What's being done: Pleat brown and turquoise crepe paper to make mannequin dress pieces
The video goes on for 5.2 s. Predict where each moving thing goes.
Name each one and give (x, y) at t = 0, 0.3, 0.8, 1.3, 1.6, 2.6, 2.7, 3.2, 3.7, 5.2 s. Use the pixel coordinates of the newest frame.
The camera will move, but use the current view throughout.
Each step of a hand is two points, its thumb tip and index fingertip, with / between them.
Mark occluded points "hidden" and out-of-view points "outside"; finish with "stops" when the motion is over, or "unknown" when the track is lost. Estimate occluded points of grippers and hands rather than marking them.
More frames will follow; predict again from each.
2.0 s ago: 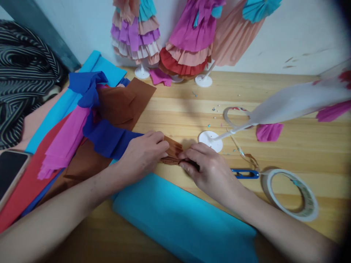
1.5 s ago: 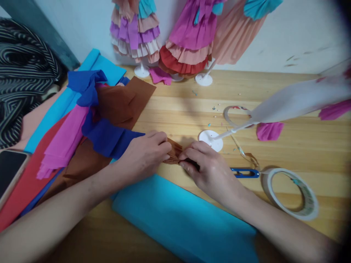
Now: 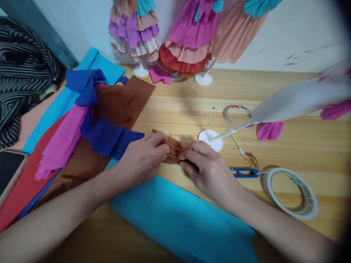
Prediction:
left hand: (163, 153)/(163, 158) (164, 156)/(162, 159) (158, 154)/(162, 155) (168, 161)/(164, 161) (167, 159)/(163, 163) (162, 153)/(162, 156) (163, 152)/(162, 157) (163, 152)/(160, 160) (157, 151)/(152, 155) (165, 148)/(164, 152)

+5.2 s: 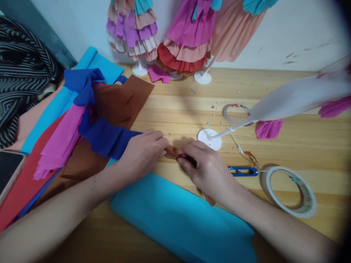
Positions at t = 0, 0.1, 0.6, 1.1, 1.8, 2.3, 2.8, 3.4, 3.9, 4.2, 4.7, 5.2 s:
left hand: (164, 147)/(163, 151) (164, 147)/(161, 153) (155, 141)/(160, 144) (156, 143)/(154, 147) (154, 134)/(159, 124) (153, 133)/(161, 129) (161, 141)/(161, 144) (161, 141)/(158, 146) (161, 141)/(169, 139) (163, 143)/(161, 148) (156, 140)/(156, 145) (148, 133)/(152, 137)

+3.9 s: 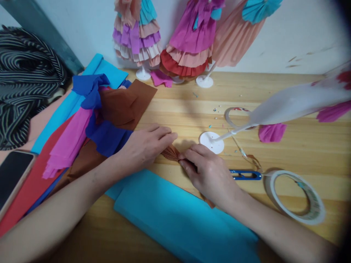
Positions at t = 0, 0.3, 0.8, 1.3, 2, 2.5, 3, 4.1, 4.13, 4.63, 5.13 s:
pleated brown crepe paper piece: (177, 156) (177, 156) (178, 156) (178, 156) (178, 157) (178, 156) (180, 157) (217, 176) (219, 177) (229, 176) (258, 201)
left hand: (164, 143)/(172, 141) (166, 145)/(163, 150) (159, 142)/(159, 147) (151, 136)/(155, 139) (171, 147)/(169, 151) (169, 154)/(168, 155) (169, 142)/(173, 141) (245, 163)/(218, 143) (247, 157)/(220, 142) unknown
right hand: (183, 158)/(180, 162) (184, 158)/(180, 162) (184, 159)/(183, 162) (184, 158)/(183, 163) (184, 158)/(183, 162) (184, 158)/(177, 152) (185, 156)/(184, 162) (214, 176)/(211, 171) (216, 175)/(213, 171) (228, 168)/(222, 165) (239, 172)/(232, 168)

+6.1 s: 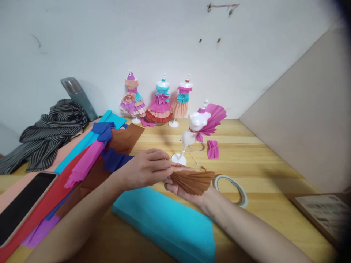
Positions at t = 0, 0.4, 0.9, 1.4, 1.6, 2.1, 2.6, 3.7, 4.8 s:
pleated brown crepe paper piece: (181, 178) (178, 168) (161, 158) (171, 162) (171, 162) (171, 162) (175, 164) (164, 166) (163, 175)
left hand: (170, 176)/(174, 175) (169, 168)/(171, 170) (164, 152)/(164, 159) (173, 163)/(169, 161) (174, 164)/(169, 161) (173, 164)/(175, 167) (175, 167)/(173, 171) (154, 162)/(151, 166) (156, 169)/(156, 172)

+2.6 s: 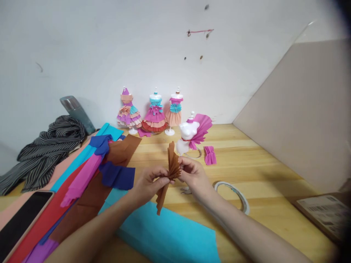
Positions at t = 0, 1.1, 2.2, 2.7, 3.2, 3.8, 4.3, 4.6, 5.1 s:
pleated brown crepe paper piece: (170, 174) (161, 176) (162, 186) (163, 187) (164, 187) (164, 187) (147, 148) (157, 133) (180, 143)
left hand: (170, 178)/(170, 181) (151, 173)/(149, 177) (154, 180)/(154, 183) (157, 182)/(158, 184) (159, 183)/(159, 186) (160, 180)/(155, 187) (146, 152)/(149, 152) (156, 138)/(159, 137) (177, 148)/(180, 148)
right hand: (171, 169)/(175, 171) (170, 172)/(168, 174) (167, 182)/(166, 183) (166, 183)/(165, 186) (166, 183)/(164, 183) (170, 178)/(170, 181) (196, 187)/(199, 190) (196, 169)/(200, 172) (187, 149)/(185, 146)

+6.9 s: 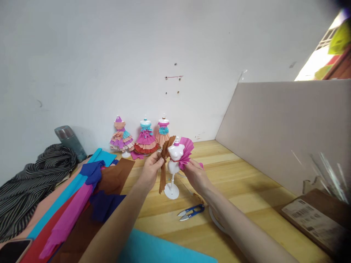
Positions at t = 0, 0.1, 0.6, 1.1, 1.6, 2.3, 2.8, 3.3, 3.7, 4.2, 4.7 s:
pleated brown crepe paper piece: (164, 157) (163, 157) (173, 163) (175, 162) (176, 161) (176, 163) (174, 163) (174, 162) (174, 162) (157, 160) (158, 160)
left hand: (166, 158)/(167, 154) (164, 157)/(165, 154) (169, 170)/(173, 169) (171, 169)/(175, 167) (174, 166)/(175, 168) (176, 166)/(176, 170) (174, 165)/(174, 171) (175, 166)/(174, 171) (173, 167)/(173, 172) (158, 156)/(161, 156) (158, 159)/(162, 160)
right hand: (183, 161)/(179, 163) (183, 161)/(178, 163) (183, 161)/(178, 161) (183, 161)/(178, 161) (183, 161)/(176, 161) (181, 162)/(174, 160) (179, 162)/(172, 159) (179, 162)/(172, 160) (179, 162)/(173, 161) (181, 161)/(175, 160) (173, 154)/(171, 155)

